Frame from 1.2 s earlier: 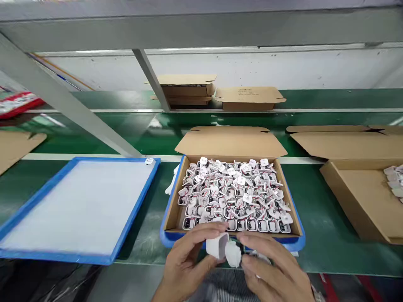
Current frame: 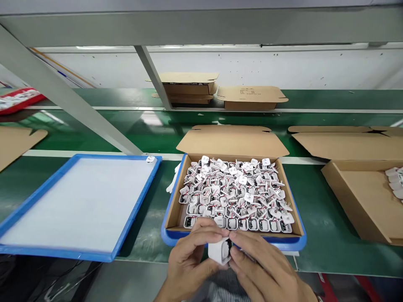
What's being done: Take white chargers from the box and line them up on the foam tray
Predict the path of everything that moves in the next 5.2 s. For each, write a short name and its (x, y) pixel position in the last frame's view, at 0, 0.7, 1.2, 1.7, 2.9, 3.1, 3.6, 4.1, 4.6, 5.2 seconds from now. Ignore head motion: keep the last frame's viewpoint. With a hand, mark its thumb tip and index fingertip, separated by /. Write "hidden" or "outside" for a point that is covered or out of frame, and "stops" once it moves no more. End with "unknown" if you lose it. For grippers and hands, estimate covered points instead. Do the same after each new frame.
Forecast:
white charger: (219, 251) (214, 239) (222, 241) (226, 242) (223, 237) (223, 239) (228, 243) (231, 240) (231, 243) (234, 243)
left hand: (229, 263)/(223, 240) (214, 256)/(215, 225) (229, 253)/(229, 230) (223, 250)/(233, 232) (224, 245)/(227, 226) (226, 246)/(229, 228) (224, 244)/(233, 231) (226, 250)/(233, 234) (232, 265)/(233, 237) (229, 255)/(236, 242)
right hand: (244, 265)/(228, 251) (241, 266)/(230, 236) (245, 256)/(239, 255) (232, 259)/(235, 255) (241, 253)/(227, 243) (241, 255)/(230, 248) (238, 253)/(229, 245) (238, 250)/(232, 225) (237, 253)/(230, 229) (241, 256)/(232, 231)

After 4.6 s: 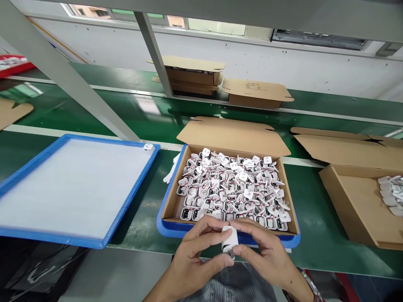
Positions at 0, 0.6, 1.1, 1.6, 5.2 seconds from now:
white charger: (230, 238) (233, 238) (231, 243) (231, 244) (142, 146)
left hand: (230, 260)/(234, 232) (227, 249)/(235, 238) (225, 255)/(236, 243) (223, 256)/(235, 244) (181, 203)/(183, 205)
right hand: (235, 248)/(229, 224) (238, 251)/(232, 226) (238, 253)/(230, 229) (238, 254)/(230, 231) (242, 252)/(233, 251)

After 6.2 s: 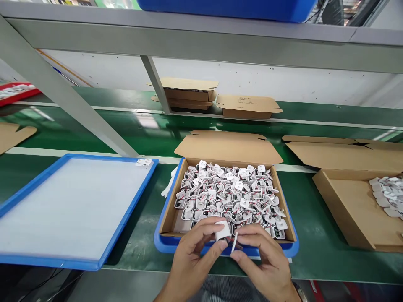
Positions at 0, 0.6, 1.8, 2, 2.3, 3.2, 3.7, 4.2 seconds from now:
white charger: (222, 231) (229, 239) (230, 245) (230, 244) (231, 247) (229, 239) (225, 239) (224, 247)
left hand: (223, 242)/(226, 231) (226, 247)/(230, 229) (224, 259)/(232, 243) (222, 256)/(230, 244) (224, 256)/(232, 248) (223, 249)/(231, 237) (221, 248)/(228, 233) (220, 255)/(229, 248)
right hand: (235, 251)/(237, 245) (246, 251)/(237, 244) (238, 254)/(230, 228) (238, 256)/(230, 229) (238, 256)/(229, 233) (235, 246)/(229, 220) (232, 242)/(226, 222) (233, 254)/(224, 234)

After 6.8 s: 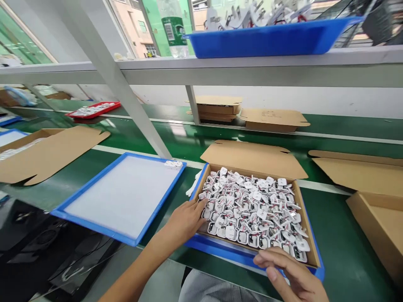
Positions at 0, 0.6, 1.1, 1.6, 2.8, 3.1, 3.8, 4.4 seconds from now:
white charger: (205, 214) (219, 226) (238, 243) (235, 240) (235, 244) stops

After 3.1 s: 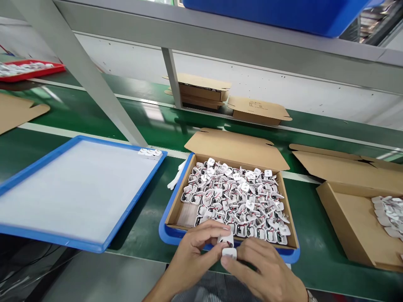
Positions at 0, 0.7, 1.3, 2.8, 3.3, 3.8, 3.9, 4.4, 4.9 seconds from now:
white charger: (226, 240) (226, 239) (229, 239) (230, 244) (227, 249) stops
left hand: (224, 244)/(233, 237) (229, 249)/(229, 231) (229, 247)/(230, 228) (219, 256)/(233, 240) unknown
right hand: (237, 266)/(221, 259) (244, 249)/(238, 241) (242, 251)/(236, 243) (235, 254)/(233, 233) unknown

